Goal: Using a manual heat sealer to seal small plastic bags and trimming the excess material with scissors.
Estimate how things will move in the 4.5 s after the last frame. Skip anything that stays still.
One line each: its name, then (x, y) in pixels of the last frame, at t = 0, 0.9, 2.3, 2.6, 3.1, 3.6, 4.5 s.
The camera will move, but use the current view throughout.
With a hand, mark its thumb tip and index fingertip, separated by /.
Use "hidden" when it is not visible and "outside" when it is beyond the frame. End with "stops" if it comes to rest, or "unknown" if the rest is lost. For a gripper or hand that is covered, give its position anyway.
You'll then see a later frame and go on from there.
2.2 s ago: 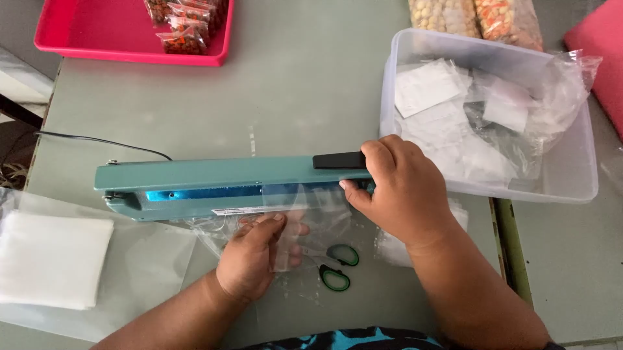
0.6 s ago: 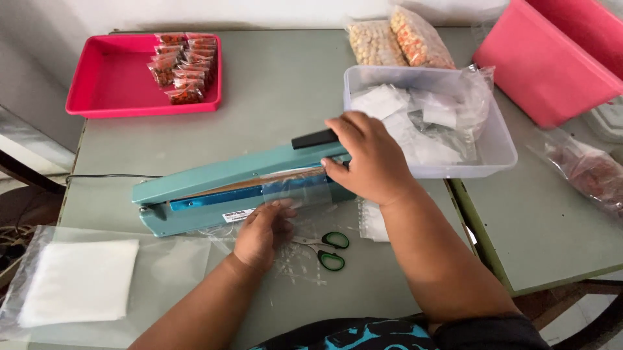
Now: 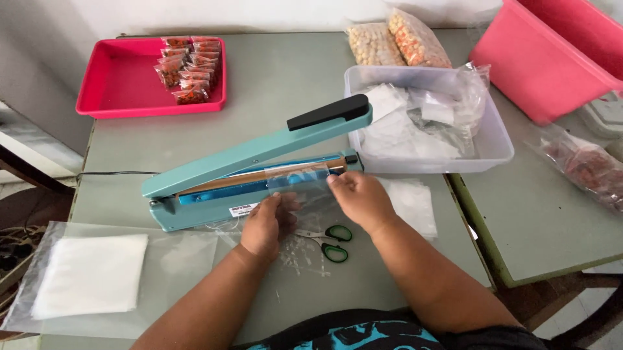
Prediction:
clear plastic bag: (302, 194) (310, 206) (315, 217) (316, 215) (324, 242) (325, 261) (279, 213)
left hand: (277, 196)/(294, 197) (279, 190)/(287, 190) (285, 204)/(284, 206) (278, 203)/(286, 210) (301, 215)/(300, 221) (319, 227)/(331, 231) (314, 228)/(313, 230)
right hand: (328, 179)/(334, 189) (333, 200)/(332, 209) (341, 206)/(342, 209) (343, 207)/(343, 206) (354, 204)/(343, 204) (342, 217)/(325, 210) (326, 219)/(326, 232)

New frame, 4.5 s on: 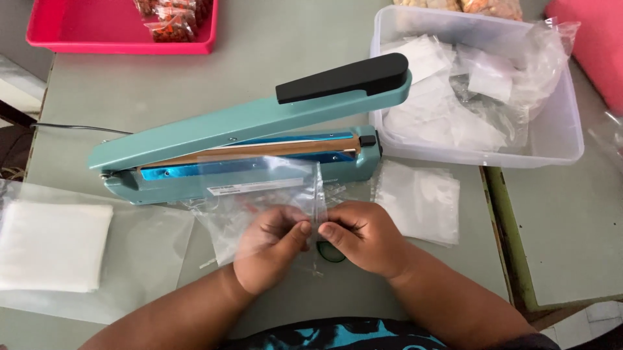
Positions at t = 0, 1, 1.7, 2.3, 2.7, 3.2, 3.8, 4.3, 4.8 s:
clear plastic bag: (265, 206) (174, 188) (205, 190) (204, 195) (204, 193) (204, 192) (216, 196) (229, 202) (237, 206)
green-handled scissors: (328, 247) (328, 234) (303, 250) (302, 249) (301, 246) (301, 245) (301, 244) (307, 243) (309, 244)
left hand: (307, 226)/(306, 227) (252, 203)/(241, 212) (269, 206)/(264, 215) (275, 213)/(259, 222) (276, 212)/(261, 223) (275, 214)/(260, 224) (282, 220)/(268, 233) (292, 227)/(284, 219) (299, 235)/(294, 226)
right hand: (321, 227)/(321, 237) (344, 253)/(344, 243) (309, 289)/(292, 249) (303, 289)/(292, 249) (301, 290)/(294, 254) (300, 290)/(295, 255) (299, 287)/(291, 250) (302, 288)/(298, 252) (302, 287)/(296, 253)

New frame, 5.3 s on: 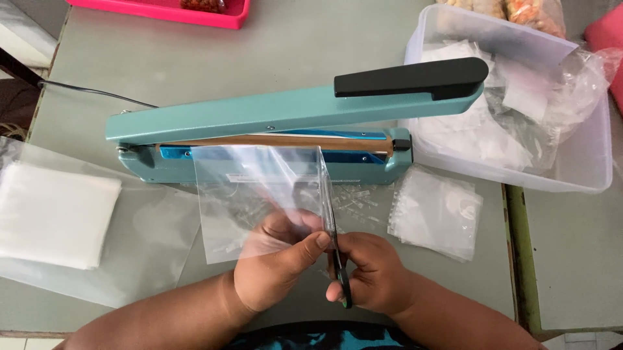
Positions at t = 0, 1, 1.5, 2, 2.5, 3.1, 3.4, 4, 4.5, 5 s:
clear plastic bag: (261, 199) (295, 222) (300, 230) (303, 232) (306, 237) (307, 242) (304, 243) (302, 233) (301, 226) (306, 247)
green-handled scissors: (337, 250) (328, 252) (331, 249) (333, 251) (334, 253) (333, 253) (331, 246) (348, 238) (359, 229) (335, 244)
left hand: (322, 238)/(318, 228) (297, 204)/(291, 213) (304, 210)/(299, 212) (310, 217)/(304, 212) (316, 223)/(309, 219) (318, 224)/(310, 223) (318, 225)/(311, 225) (312, 217)/(305, 221) (304, 206)/(293, 213) (323, 227)/(315, 229)
right hand: (329, 296)/(316, 248) (328, 298)/(320, 255) (333, 300)/(330, 257) (337, 302)/(330, 252) (340, 306)/(325, 255) (337, 308)/(327, 254) (331, 297)/(326, 257) (353, 286)/(339, 254) (374, 270)/(340, 236) (335, 297)/(333, 249)

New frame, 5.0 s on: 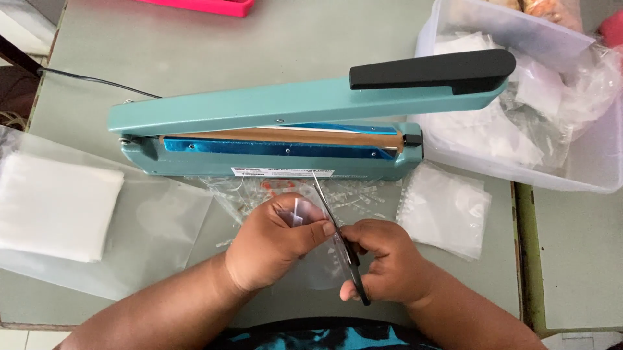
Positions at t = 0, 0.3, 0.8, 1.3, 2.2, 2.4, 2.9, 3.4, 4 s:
clear plastic bag: (313, 245) (311, 244) (294, 211) (322, 223) (328, 179) (337, 183) (451, 233) hidden hidden
green-handled scissors: (344, 243) (341, 234) (357, 245) (388, 217) (401, 227) (357, 252) (358, 249) stops
stack of small clear bags: (444, 209) (444, 209) (444, 209) (444, 209) (444, 209) (444, 209) (444, 209) (429, 208) (419, 218)
left hand: (331, 225)/(323, 227) (331, 224)/(323, 226) (292, 187)/(281, 189) (329, 217)/(321, 216) (284, 203)/(281, 222) (286, 197)/(286, 219) (434, 220)/(436, 227) (410, 247)/(406, 236) (401, 246)/(407, 222)
right hand: (344, 297)/(341, 248) (336, 281)/(340, 249) (377, 293)/(343, 251) (355, 247)/(360, 219) (371, 234)/(382, 209) (353, 253)/(359, 239) (352, 286)/(370, 285) (459, 234)/(468, 205) (428, 231)/(450, 183)

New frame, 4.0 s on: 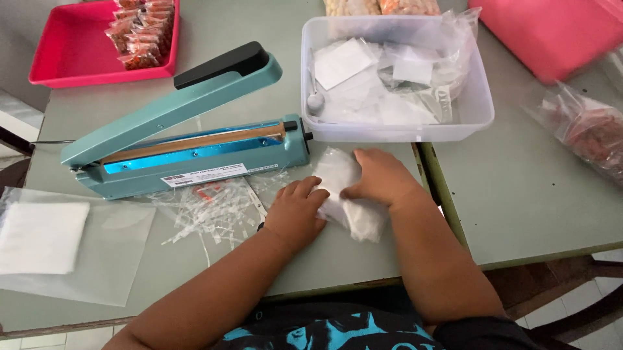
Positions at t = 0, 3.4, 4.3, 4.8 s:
stack of small clear bags: (349, 194) (334, 202) (304, 196) (297, 192)
left hand: (322, 215)/(326, 196) (95, 312)/(111, 293) (299, 202)/(291, 181) (286, 197)/(291, 190)
right hand: (334, 196)/(354, 155) (338, 189)/(342, 177) (304, 208)/(321, 155) (308, 193)/(308, 184)

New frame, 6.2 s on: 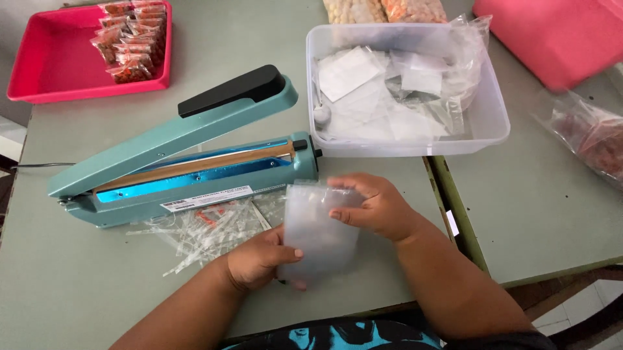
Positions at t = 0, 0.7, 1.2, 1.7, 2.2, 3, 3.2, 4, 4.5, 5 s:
stack of small clear bags: (319, 231) (305, 203) (294, 193) (266, 179) (302, 203) (266, 189) (273, 188) (265, 185) (287, 192) (266, 185)
small clear plastic bag: hidden hidden (353, 175) (348, 194) (350, 218) (350, 218) (350, 218) hidden hidden hidden
small clear plastic bag: hidden hidden hidden hidden (327, 184) (344, 204) (345, 208) (345, 208) hidden hidden
small clear plastic bag: hidden hidden hidden hidden hidden hidden hidden (347, 189) (345, 215) (345, 215)
left hand: (302, 253)/(321, 230) (296, 231)/(308, 211) (284, 217)/(298, 204) (262, 203)/(262, 197) (301, 226)/(302, 221) (268, 205)/(264, 194) (278, 206)/(274, 198) (266, 207)/(263, 189) (289, 221)/(287, 202) (271, 212)/(272, 201)
right hand: (333, 215)/(330, 185) (331, 200)/(337, 206) (362, 174)/(353, 165) (367, 180)/(368, 189) (338, 200)/(343, 198) (354, 179)/(363, 176) (355, 170)/(362, 168) (373, 163)/(370, 172) (343, 199)/(349, 190) (369, 166)/(365, 167)

